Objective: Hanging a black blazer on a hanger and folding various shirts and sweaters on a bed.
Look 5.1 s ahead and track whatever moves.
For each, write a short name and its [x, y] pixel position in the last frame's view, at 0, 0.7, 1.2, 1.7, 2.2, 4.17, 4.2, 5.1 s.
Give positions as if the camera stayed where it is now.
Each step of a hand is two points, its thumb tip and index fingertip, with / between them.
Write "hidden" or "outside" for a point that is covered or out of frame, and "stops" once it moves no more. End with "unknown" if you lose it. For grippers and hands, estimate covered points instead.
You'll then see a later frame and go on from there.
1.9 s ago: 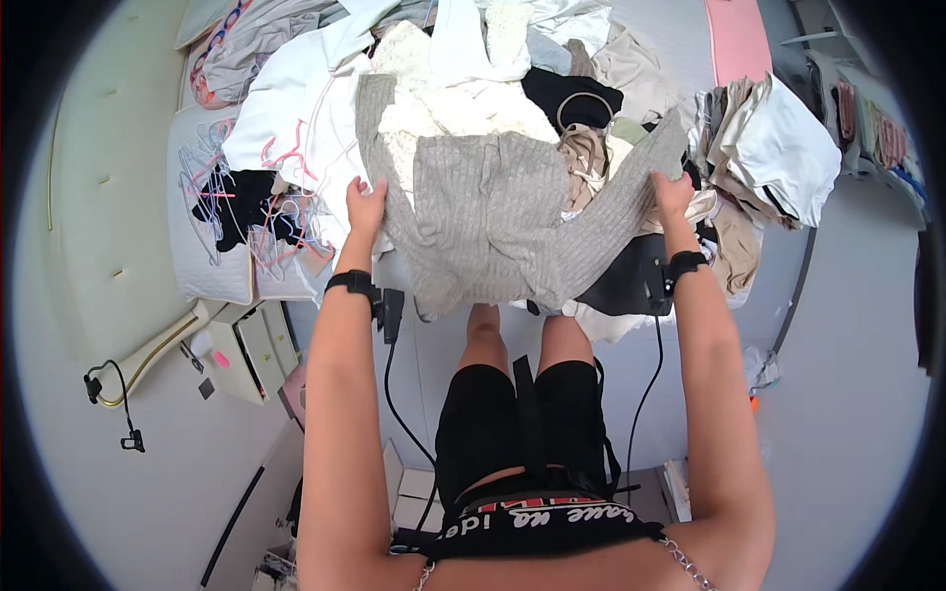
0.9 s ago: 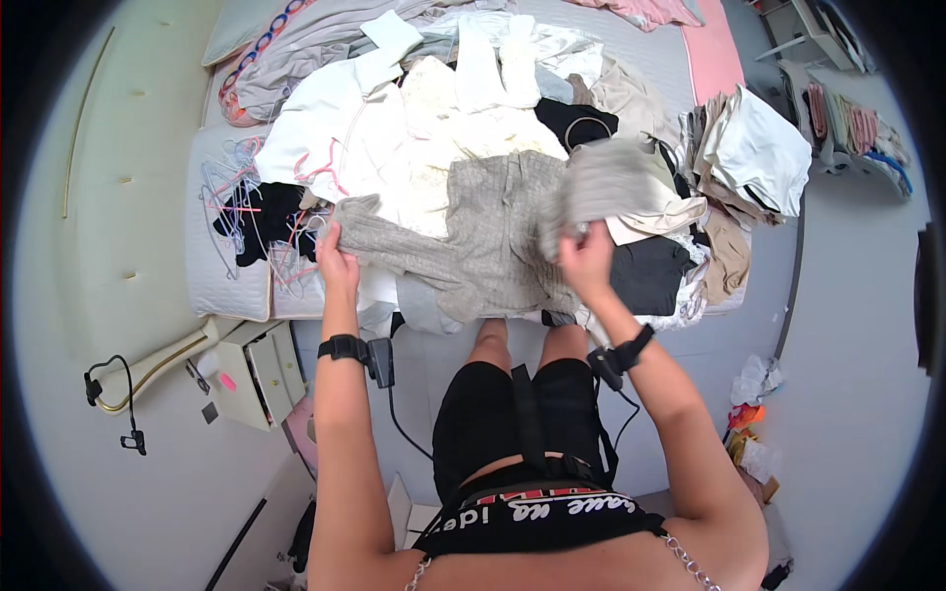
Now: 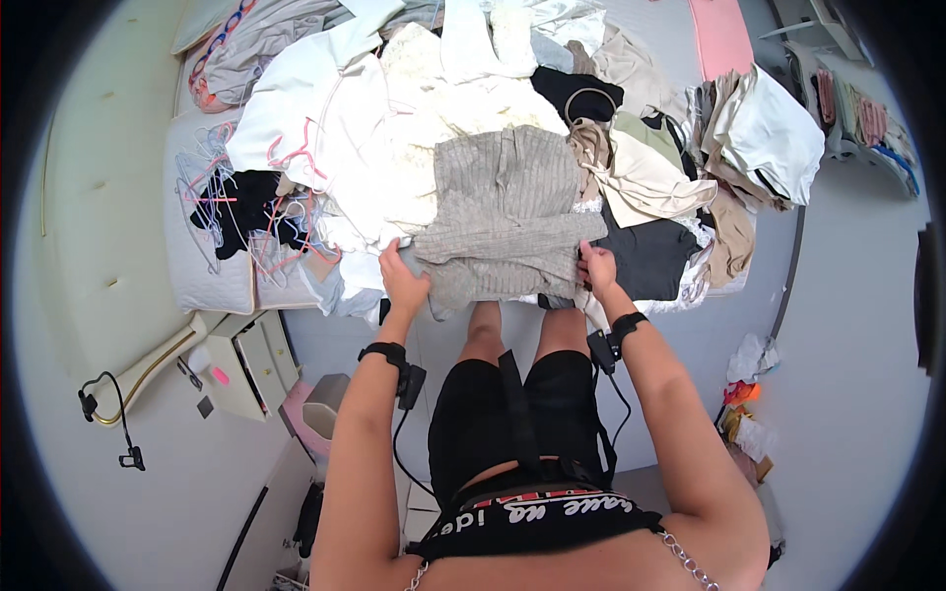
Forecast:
grey ribbed sweater: [506, 219] [508, 216] [504, 220] [512, 233] [483, 167] [508, 265] [513, 262] [785, 210]
left hand: [420, 269]/[397, 243] [453, 291]/[462, 277] [443, 289]/[432, 278] [445, 291]/[447, 287] [409, 183]/[408, 184] [490, 336]/[511, 304] [493, 341]/[515, 308] [749, 171]/[748, 179]
right hand: [579, 244]/[582, 253] [597, 150]/[599, 146] [564, 279]/[579, 267] [584, 276]/[575, 264] [557, 158]/[570, 119] [547, 207]/[511, 212] [554, 203]/[521, 203] [811, 237]/[807, 221]

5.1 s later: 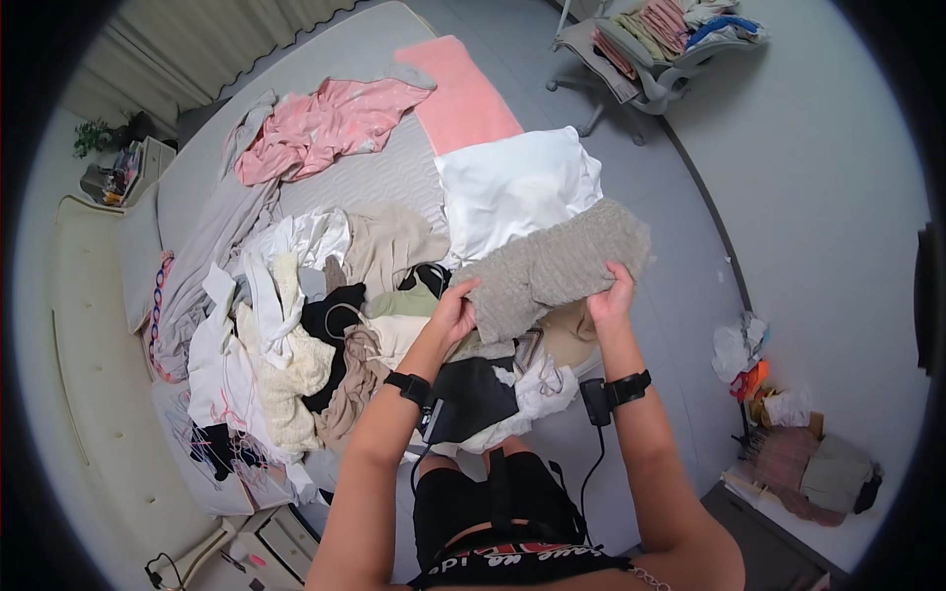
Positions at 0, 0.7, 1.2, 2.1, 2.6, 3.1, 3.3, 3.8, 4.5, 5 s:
grey ribbed sweater: [551, 269] [513, 184] [526, 183] [523, 186] [526, 199] [523, 198] [526, 205] [527, 203] [526, 200] [511, 190]
left hand: [471, 277]/[489, 276] [469, 236]/[439, 221] [459, 231]/[442, 225] [478, 219]/[471, 200] [488, 316]/[508, 304] [496, 309]/[516, 295] [498, 293]/[509, 283] [547, 243]/[526, 256] [497, 276]/[482, 257] [484, 216]/[482, 183]
right hand: [607, 263]/[604, 244] [581, 202]/[598, 190] [617, 192]/[624, 180] [596, 209]/[594, 186] [625, 243]/[598, 215] [596, 223]/[576, 200] [614, 256]/[602, 254] [577, 251]/[584, 249] [624, 254]/[616, 242] [541, 182]/[534, 158]

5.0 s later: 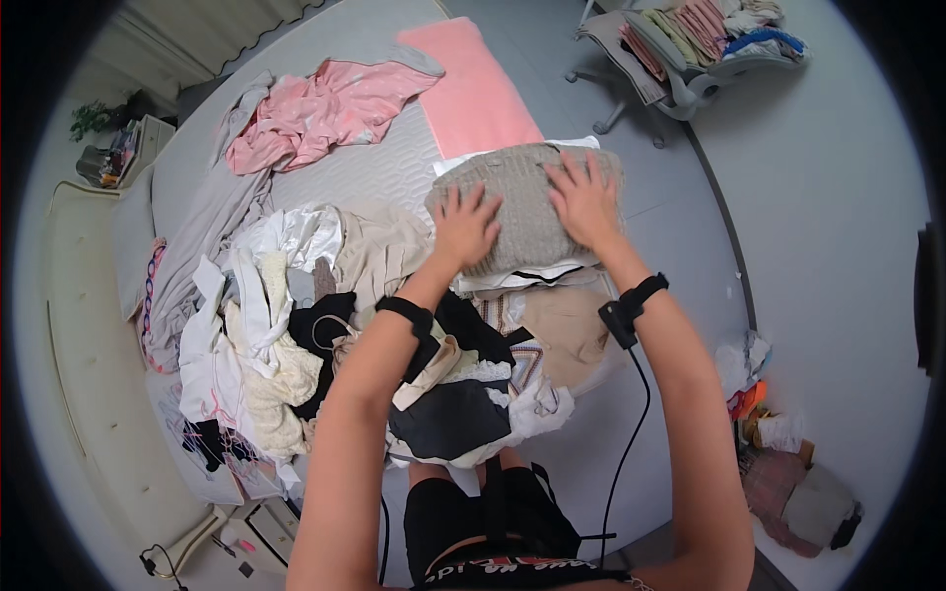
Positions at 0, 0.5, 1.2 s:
grey ribbed sweater: [525, 207] [525, 210] [477, 239]
left hand: [491, 227]/[491, 189] [448, 292]/[444, 256] [293, 386]/[291, 380]
right hand: [560, 195]/[555, 166] [578, 196]/[569, 165] [412, 406]/[412, 395]

